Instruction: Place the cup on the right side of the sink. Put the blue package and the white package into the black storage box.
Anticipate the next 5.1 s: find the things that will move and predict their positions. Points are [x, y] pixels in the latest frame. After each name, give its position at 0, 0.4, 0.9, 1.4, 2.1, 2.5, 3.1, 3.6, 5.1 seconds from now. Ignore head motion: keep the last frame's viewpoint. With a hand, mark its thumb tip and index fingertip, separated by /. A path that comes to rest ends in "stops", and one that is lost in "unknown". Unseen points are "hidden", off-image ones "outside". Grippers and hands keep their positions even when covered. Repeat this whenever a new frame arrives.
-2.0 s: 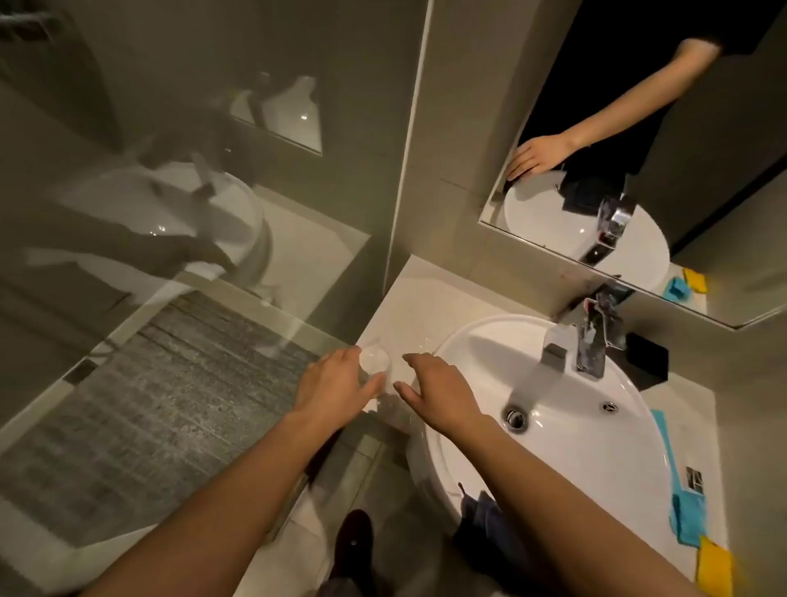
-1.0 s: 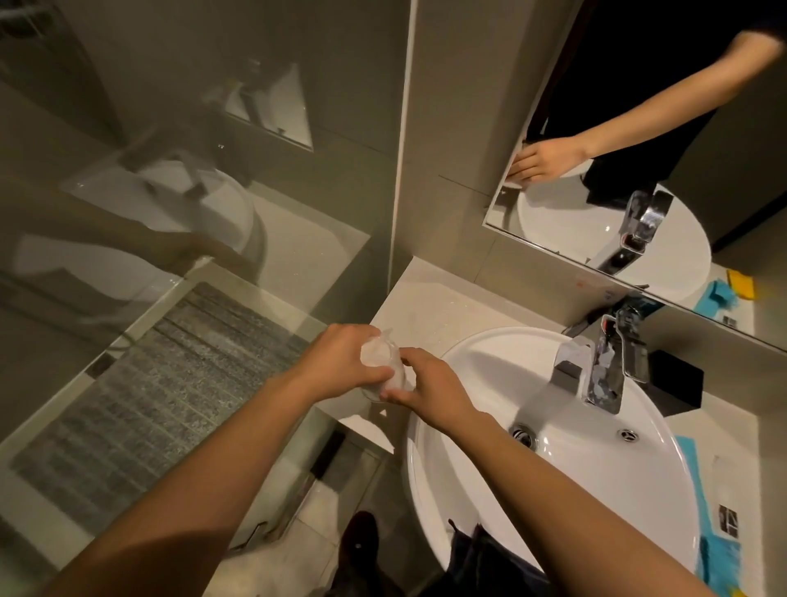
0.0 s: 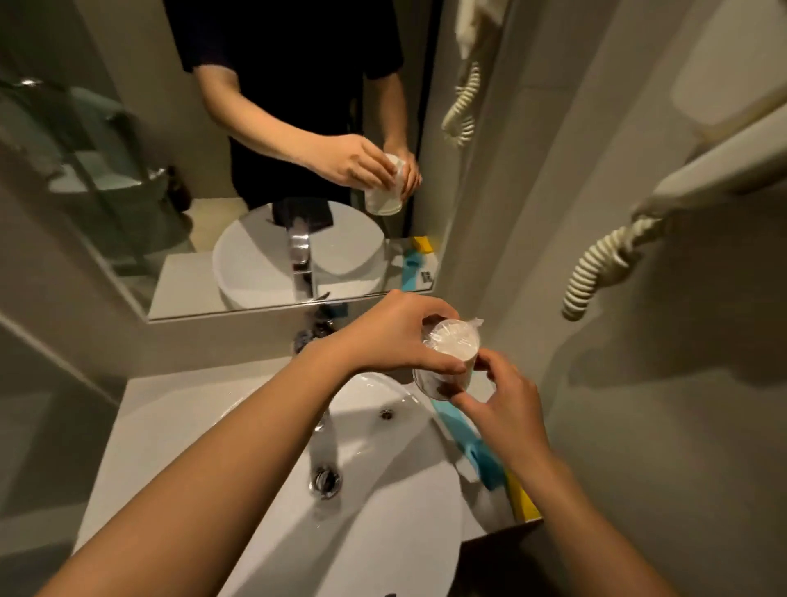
plastic-wrapped white cup: [448, 356] [469, 335] [454, 341] stops
long blue package: [457, 431] [457, 431] [457, 431] [457, 431] [452, 425] [453, 414] [414, 294] [383, 325] [381, 324]
left hand: [462, 365]/[459, 323] [481, 339]/[480, 313] [457, 346]/[460, 324] [455, 345]/[452, 318] [377, 392]/[333, 373] [381, 392]/[336, 375] stops
right hand: [443, 389]/[461, 356] [461, 353]/[476, 333] [451, 353]/[459, 345] [454, 354]/[464, 342] [437, 408]/[451, 401] [448, 394]/[457, 404] [417, 290]/[420, 292] [383, 320]/[384, 322] [473, 423]/[483, 427]

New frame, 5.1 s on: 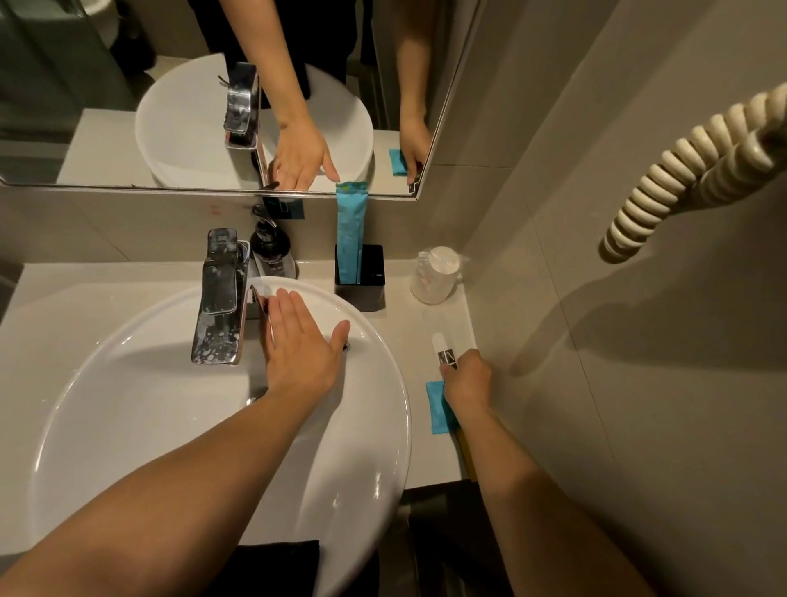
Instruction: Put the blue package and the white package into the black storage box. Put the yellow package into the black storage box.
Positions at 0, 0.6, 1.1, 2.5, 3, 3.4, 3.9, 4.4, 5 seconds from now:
white package with black label: [445, 357] [457, 268] [379, 219] [372, 244] stops
small blue packet: [439, 406] [439, 406] [439, 406] [434, 404] [432, 377] [378, 237] [349, 271] stops
right hand: [446, 364]/[456, 371] [461, 272]/[460, 277] [381, 221]/[377, 230] [433, 386]/[449, 385] [444, 358]/[445, 368] [401, 227]/[398, 241] [361, 262]/[362, 269] [360, 265]/[362, 262] [455, 351]/[456, 362]

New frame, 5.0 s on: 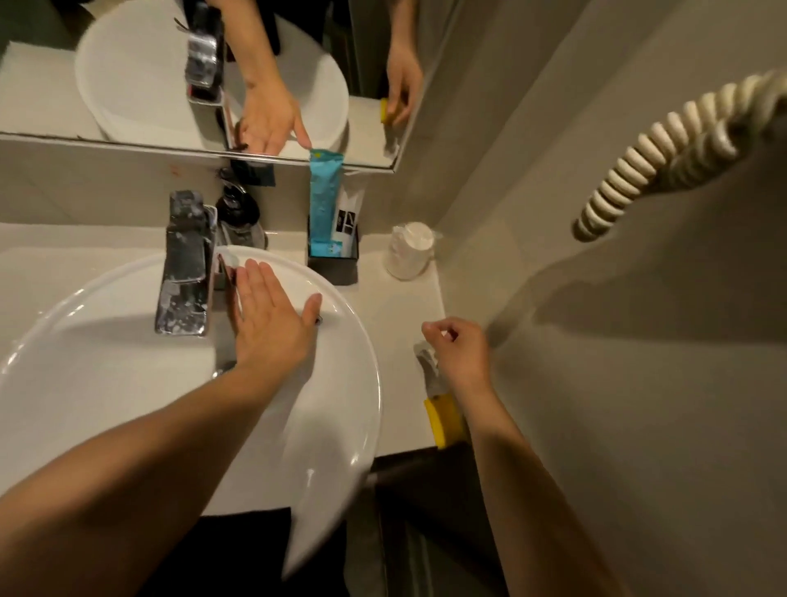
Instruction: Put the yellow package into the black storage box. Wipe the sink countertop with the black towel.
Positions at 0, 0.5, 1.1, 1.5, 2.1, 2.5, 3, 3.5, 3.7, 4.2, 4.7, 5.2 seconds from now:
yellow package: [444, 420] [429, 406] [413, 369] [364, 224] [329, 246] stops
black towel: [228, 551] [228, 551] [228, 551] [228, 551] [228, 551] [228, 551] [228, 551] [228, 551] [227, 565] [206, 568] [34, 487] outside
left hand: [315, 296]/[259, 266] [310, 294]/[255, 266] [311, 292]/[255, 263] [309, 291]/[252, 261] [310, 288]/[252, 259] [310, 290]/[253, 260] [304, 320]/[262, 276] [222, 506]/[209, 487] [223, 552]/[200, 512] [190, 534]/[145, 548] outside outside
right hand: [425, 324]/[426, 335] [427, 409]/[443, 391] [428, 347]/[430, 356] [388, 215]/[385, 225] [341, 233]/[344, 241] [344, 236]/[344, 239] [310, 274]/[315, 280] [241, 511]/[266, 488] [234, 550]/[272, 514] [198, 519]/[238, 520] [66, 427]/[59, 439] outside

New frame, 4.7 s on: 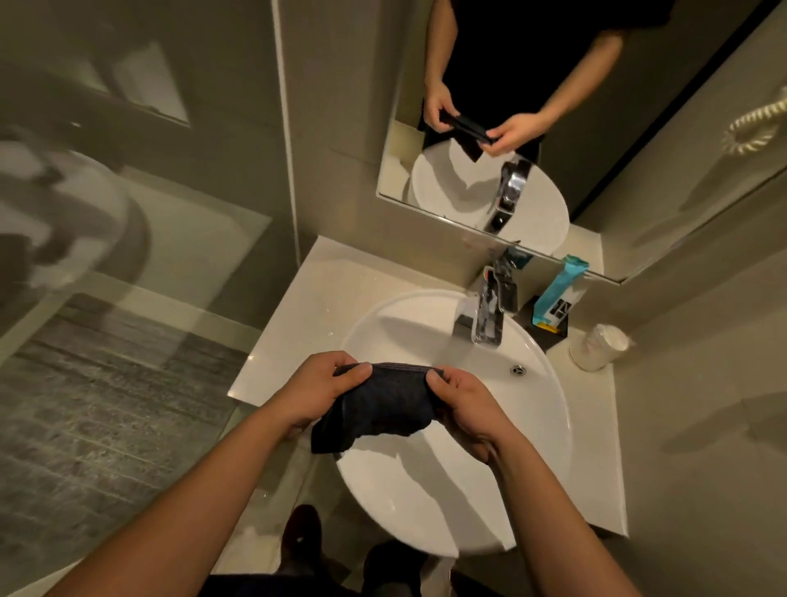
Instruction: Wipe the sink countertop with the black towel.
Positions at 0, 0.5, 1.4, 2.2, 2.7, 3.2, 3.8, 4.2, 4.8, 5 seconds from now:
black towel: [379, 404] [330, 287] [342, 269] [320, 304] [286, 364] [269, 433] [296, 350] [335, 240] [358, 272] [355, 275]
left hand: [368, 366]/[364, 380] [316, 236]/[309, 253] [362, 281]/[360, 259] [327, 309]/[331, 302] [295, 376]/[300, 367] [250, 424]/[261, 431] [284, 306]/[298, 320] [348, 211]/[337, 245] [374, 295]/[379, 272] [370, 300]/[373, 277]
right hand: [425, 374]/[408, 380] [371, 251]/[361, 259] [387, 289]/[421, 272] [383, 295]/[415, 274] [381, 299]/[413, 279] [383, 298]/[414, 278] [385, 295]/[416, 277] [385, 293]/[416, 274] [383, 292]/[432, 286] [380, 293]/[433, 289]

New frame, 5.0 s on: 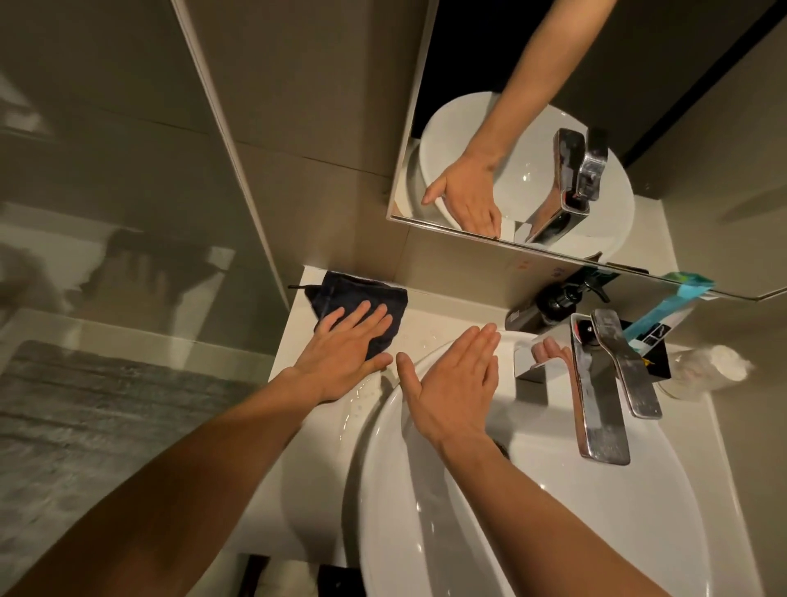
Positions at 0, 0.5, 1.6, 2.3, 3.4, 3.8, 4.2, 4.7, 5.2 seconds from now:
black towel: [360, 309] [340, 361] outside [394, 280] [390, 335] [347, 383] [316, 449] [309, 581] outside
left hand: [390, 352]/[387, 313] [373, 400]/[371, 358] outside [395, 258]/[403, 305] [401, 366]/[417, 347] [368, 420]/[380, 396] [353, 488]/[356, 494] outside/[347, 555] outside
right hand: [407, 353]/[478, 330] [398, 377]/[476, 331] [398, 378]/[477, 334] [414, 372]/[502, 332] [404, 376]/[488, 332] [403, 380]/[486, 337] [404, 381]/[487, 341] [421, 390]/[485, 345] outside

